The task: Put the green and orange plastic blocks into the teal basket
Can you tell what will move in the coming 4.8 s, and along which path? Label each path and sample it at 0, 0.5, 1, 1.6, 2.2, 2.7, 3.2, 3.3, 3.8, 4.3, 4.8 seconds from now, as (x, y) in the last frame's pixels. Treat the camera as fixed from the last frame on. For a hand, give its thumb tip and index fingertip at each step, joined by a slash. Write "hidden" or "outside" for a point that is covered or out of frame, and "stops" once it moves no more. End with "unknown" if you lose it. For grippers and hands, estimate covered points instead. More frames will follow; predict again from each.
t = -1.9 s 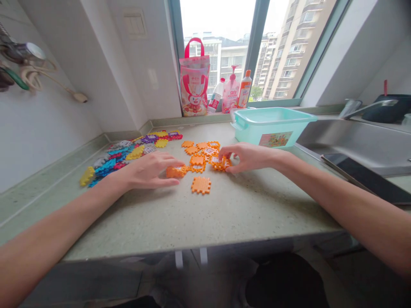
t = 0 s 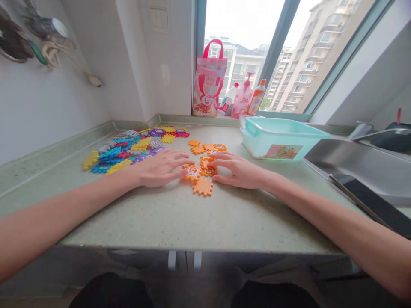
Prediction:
orange block with white center: (191, 172) (192, 172) (195, 176) (250, 131) hidden hidden hidden hidden hidden hidden hidden
orange square block: (207, 163) (218, 164) (203, 175) (257, 119) hidden hidden hidden hidden hidden hidden hidden
orange square block: (193, 143) (193, 143) (193, 143) (193, 143) (193, 143) (193, 143) (190, 158) (190, 161) stops
orange frame block: hidden hidden hidden hidden hidden hidden hidden hidden (217, 155) (228, 143) (221, 157)
left hand: (188, 172)/(196, 165) (184, 170)/(190, 165) (189, 175)/(187, 174) (181, 169)/(193, 159) (175, 157)/(187, 148) (200, 159)/(206, 151) (195, 164)/(196, 155) (191, 159)/(194, 156) (178, 163)/(188, 159) (185, 166)/(195, 157) (192, 172)/(195, 161)
right hand: (214, 179)/(206, 170) (217, 174)/(213, 163) (197, 188)/(196, 179) (250, 138)/(246, 129) (265, 128)/(258, 120) (209, 156)/(210, 146) (209, 164)/(205, 154) (211, 166)/(205, 155) (220, 163)/(215, 165) (229, 139)/(227, 144) (223, 154)/(225, 156)

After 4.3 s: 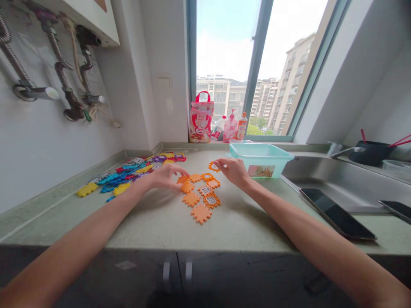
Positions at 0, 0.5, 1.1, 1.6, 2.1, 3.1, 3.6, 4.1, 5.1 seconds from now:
orange square block: (191, 198) (191, 198) (191, 198) (191, 198) (191, 198) (191, 198) (191, 198) (191, 198) (192, 186)
orange square block: (187, 185) (185, 184) (195, 174) (194, 174) (195, 175) (191, 169) (241, 136) hidden hidden
orange frame block: (215, 166) (211, 177) (238, 141) hidden hidden hidden hidden hidden hidden
orange frame block: hidden hidden (208, 175) (208, 175) (218, 164) hidden hidden hidden hidden
orange frame block: hidden hidden (212, 184) (212, 184) (212, 184) (215, 185) (219, 183) (222, 183) (200, 185)
orange block with white center: (211, 200) (211, 200) (211, 200) (211, 200) (211, 200) (211, 200) (211, 200) (211, 200) (198, 180)
left hand: (181, 186)/(189, 178) (185, 191)/(189, 181) (198, 180)/(199, 174) (198, 180)/(201, 173) (198, 180)/(201, 173) (195, 172)/(195, 167) (246, 139)/(243, 137) (212, 178)/(212, 173) (196, 179)/(202, 178)
right hand: (214, 163)/(214, 166) (212, 175)/(214, 176) (233, 147)/(234, 139) (215, 164)/(212, 153) (213, 167)/(213, 157) (219, 189)/(208, 186) (216, 185)/(209, 184) (218, 184)/(209, 184) (202, 187)/(202, 185)

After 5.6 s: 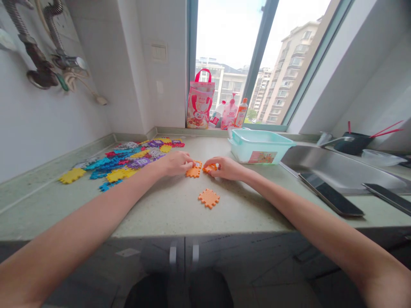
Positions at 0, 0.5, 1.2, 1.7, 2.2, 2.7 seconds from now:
orange square block: (209, 198) (209, 198) (208, 194) (243, 131) hidden hidden
orange square block: (193, 172) (193, 174) (195, 174) (194, 174) (199, 174) (207, 163)
orange frame block: (211, 169) (207, 169) (204, 190) (242, 132) hidden hidden
orange block with white center: (197, 165) (186, 162) (194, 170) (194, 171) (198, 171) (207, 162)
left hand: (193, 165)/(193, 170) (184, 165)/(188, 164) (195, 177)/(196, 171) (195, 177)/(194, 171) (199, 178)/(199, 170) (202, 166)/(205, 158)
right hand: (210, 173)/(203, 170) (213, 176)/(205, 170) (215, 201)/(206, 197) (243, 138)/(237, 133) (237, 141)/(235, 136) (214, 163)/(209, 162)

